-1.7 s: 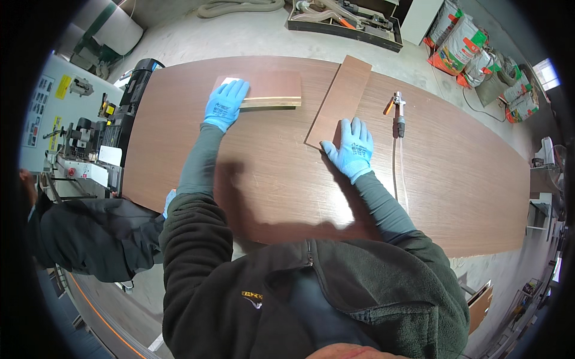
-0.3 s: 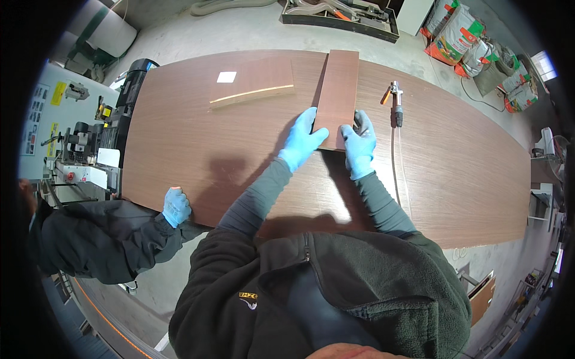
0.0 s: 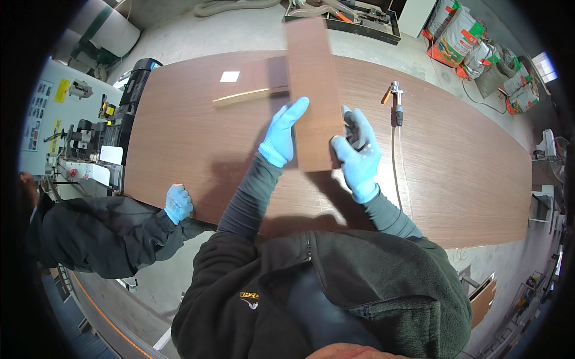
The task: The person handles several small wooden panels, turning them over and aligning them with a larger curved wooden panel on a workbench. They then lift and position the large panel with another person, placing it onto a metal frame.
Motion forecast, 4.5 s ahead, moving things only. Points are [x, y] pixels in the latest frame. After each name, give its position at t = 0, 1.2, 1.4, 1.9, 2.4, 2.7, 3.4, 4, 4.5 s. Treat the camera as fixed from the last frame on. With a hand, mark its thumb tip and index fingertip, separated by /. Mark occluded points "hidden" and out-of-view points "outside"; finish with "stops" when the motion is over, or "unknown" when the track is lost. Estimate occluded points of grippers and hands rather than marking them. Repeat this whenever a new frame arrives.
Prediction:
long narrow brown wooden panel: [314, 94] [276, 114] [272, 110] [294, 165] [295, 177] [295, 178] [298, 172] [285, 158] [284, 160]
left hand: [301, 103]/[313, 99] [282, 150]/[286, 133] [281, 149]/[285, 134] [261, 145]/[269, 122] [271, 153]/[282, 137] [272, 155]/[281, 137] [277, 151]/[287, 137] [273, 141]/[280, 135] [273, 143]/[282, 136]
right hand: [336, 139]/[351, 110] [321, 156]/[310, 159] [320, 155]/[312, 154] [349, 126]/[345, 132] [330, 154]/[341, 163] [335, 155]/[340, 164] [327, 147]/[339, 163] [324, 146]/[330, 157] [325, 146]/[331, 159]

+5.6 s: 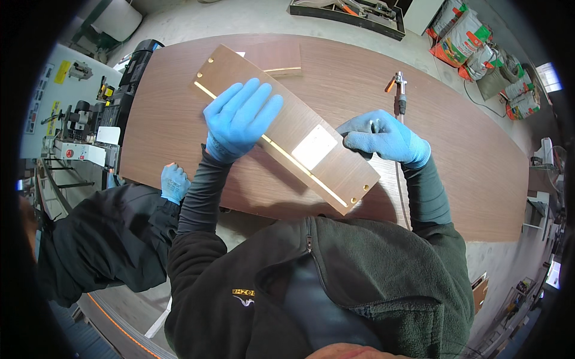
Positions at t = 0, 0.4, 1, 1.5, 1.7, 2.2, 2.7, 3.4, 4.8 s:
long narrow brown wooden panel: [286, 125] [284, 126] [285, 127] [301, 136] [308, 137] [314, 139] [311, 140] [304, 133] [340, 171]
short wide brown wooden panel: [271, 57] [271, 57] [271, 57] [271, 57] [271, 57] [271, 57] [269, 33] outside [224, 101]
left hand: [265, 110]/[275, 97] [264, 107]/[273, 95] [272, 110]/[280, 100] [285, 125]/[299, 112] [291, 133]/[303, 115] [270, 89]/[266, 52] [270, 83]/[274, 43] [180, 40]/[228, 19] [181, 109]/[251, 61]
right hand: [344, 140]/[336, 138] [346, 134]/[333, 133] [339, 139]/[341, 148] [335, 145]/[340, 154] [339, 144]/[343, 153] [347, 148]/[351, 156] [342, 155]/[343, 154] [339, 147]/[345, 141] [303, 143]/[293, 142]

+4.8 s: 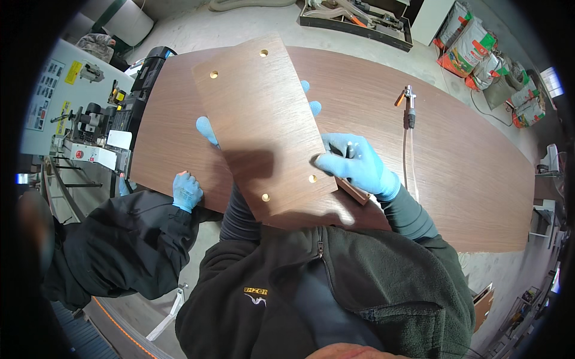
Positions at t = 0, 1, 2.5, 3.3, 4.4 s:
short wide brown wooden panel: [265, 128] [292, 155] [311, 161] [304, 157] [316, 149]
left hand: [199, 121]/[268, 76] [267, 126]/[279, 117] [271, 143]/[281, 130] [271, 155]/[281, 142] [295, 151]/[298, 136]
right hand: [319, 158]/[308, 157] [353, 120]/[344, 118] [349, 129]/[340, 135] [364, 159]/[366, 159] [359, 156]/[366, 166]

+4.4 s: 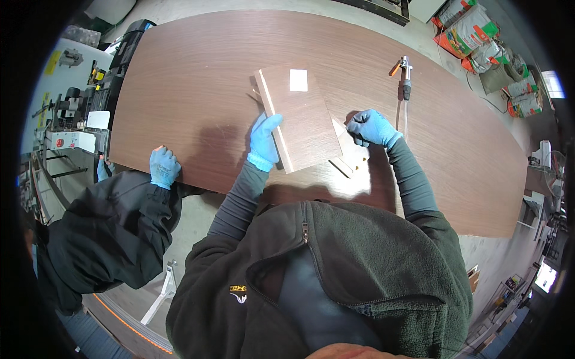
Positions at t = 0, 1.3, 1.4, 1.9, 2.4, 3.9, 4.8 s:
long narrow brown wooden panel: [346, 150] [346, 150] [346, 150] [346, 150] [306, 108] [181, 92] [178, 125]
short wide brown wooden panel: [298, 116] [269, 108] [259, 103] [263, 97] [263, 97] [247, 50] [253, 63]
left hand: [277, 119]/[282, 103] [244, 117]/[260, 104] [234, 111]/[247, 100] [239, 104]/[250, 94] [239, 104]/[251, 96] [223, 118]/[220, 100] [202, 130]/[212, 96]
right hand: [348, 125]/[356, 136] [329, 108]/[335, 119] [329, 106]/[334, 115] [292, 80]/[297, 89] [293, 82]/[298, 92] [253, 157]/[264, 96] [324, 95]/[313, 89]

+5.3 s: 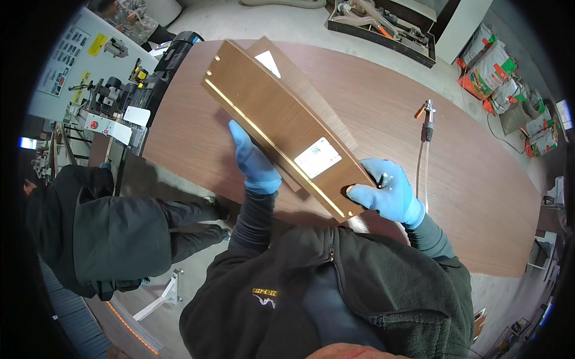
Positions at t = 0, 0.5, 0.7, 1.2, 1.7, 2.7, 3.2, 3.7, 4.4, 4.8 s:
long narrow brown wooden panel: [286, 127] [325, 152] [326, 145] [308, 118] [311, 116] [323, 135] [345, 110] [366, 87] [373, 77] [375, 73]
short wide brown wooden panel: [305, 101] [295, 113] [303, 95] [344, 133] [348, 137] [353, 140] [314, 94] [326, 81] [340, 99] [329, 105]
left hand: [237, 123]/[250, 107] [260, 120]/[283, 112] [279, 115]/[301, 110] [292, 125]/[296, 104] [295, 130]/[296, 110] [310, 133]/[311, 124] [335, 103]/[332, 100] [349, 84]/[332, 87] [326, 94]/[327, 94] [310, 128]/[309, 125]
right hand: [348, 193]/[349, 174] [405, 90]/[408, 87] [372, 82]/[375, 73] [363, 63]/[375, 46] [341, 109]/[341, 95] [351, 118]/[345, 111] [376, 131]/[383, 123] [374, 132]/[396, 111] [384, 124]/[397, 104] [389, 121]/[402, 98]

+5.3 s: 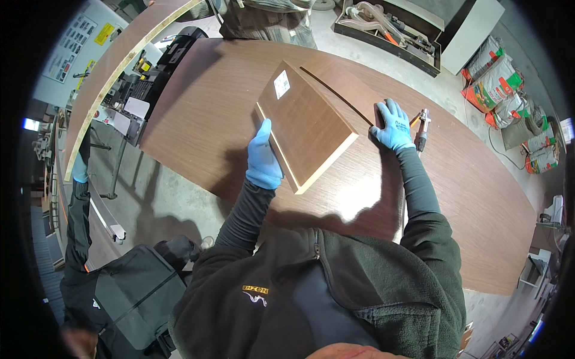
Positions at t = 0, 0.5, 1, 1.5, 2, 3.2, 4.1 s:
short wide brown wooden panel: [304, 126] [303, 133] [318, 137] [315, 138] [307, 149] [296, 157] [299, 158]
left hand: [267, 121]/[280, 115] [265, 127]/[283, 122] [306, 137]/[303, 126] [301, 137]/[299, 125] [284, 142]/[291, 136] [270, 147]/[279, 144] [276, 147]/[284, 145]
right hand: [375, 128]/[379, 103] [376, 121]/[383, 102] [333, 150]/[328, 147] [332, 152]/[329, 149] [341, 150]/[340, 159] [349, 149]/[340, 147] [345, 151]/[338, 149]

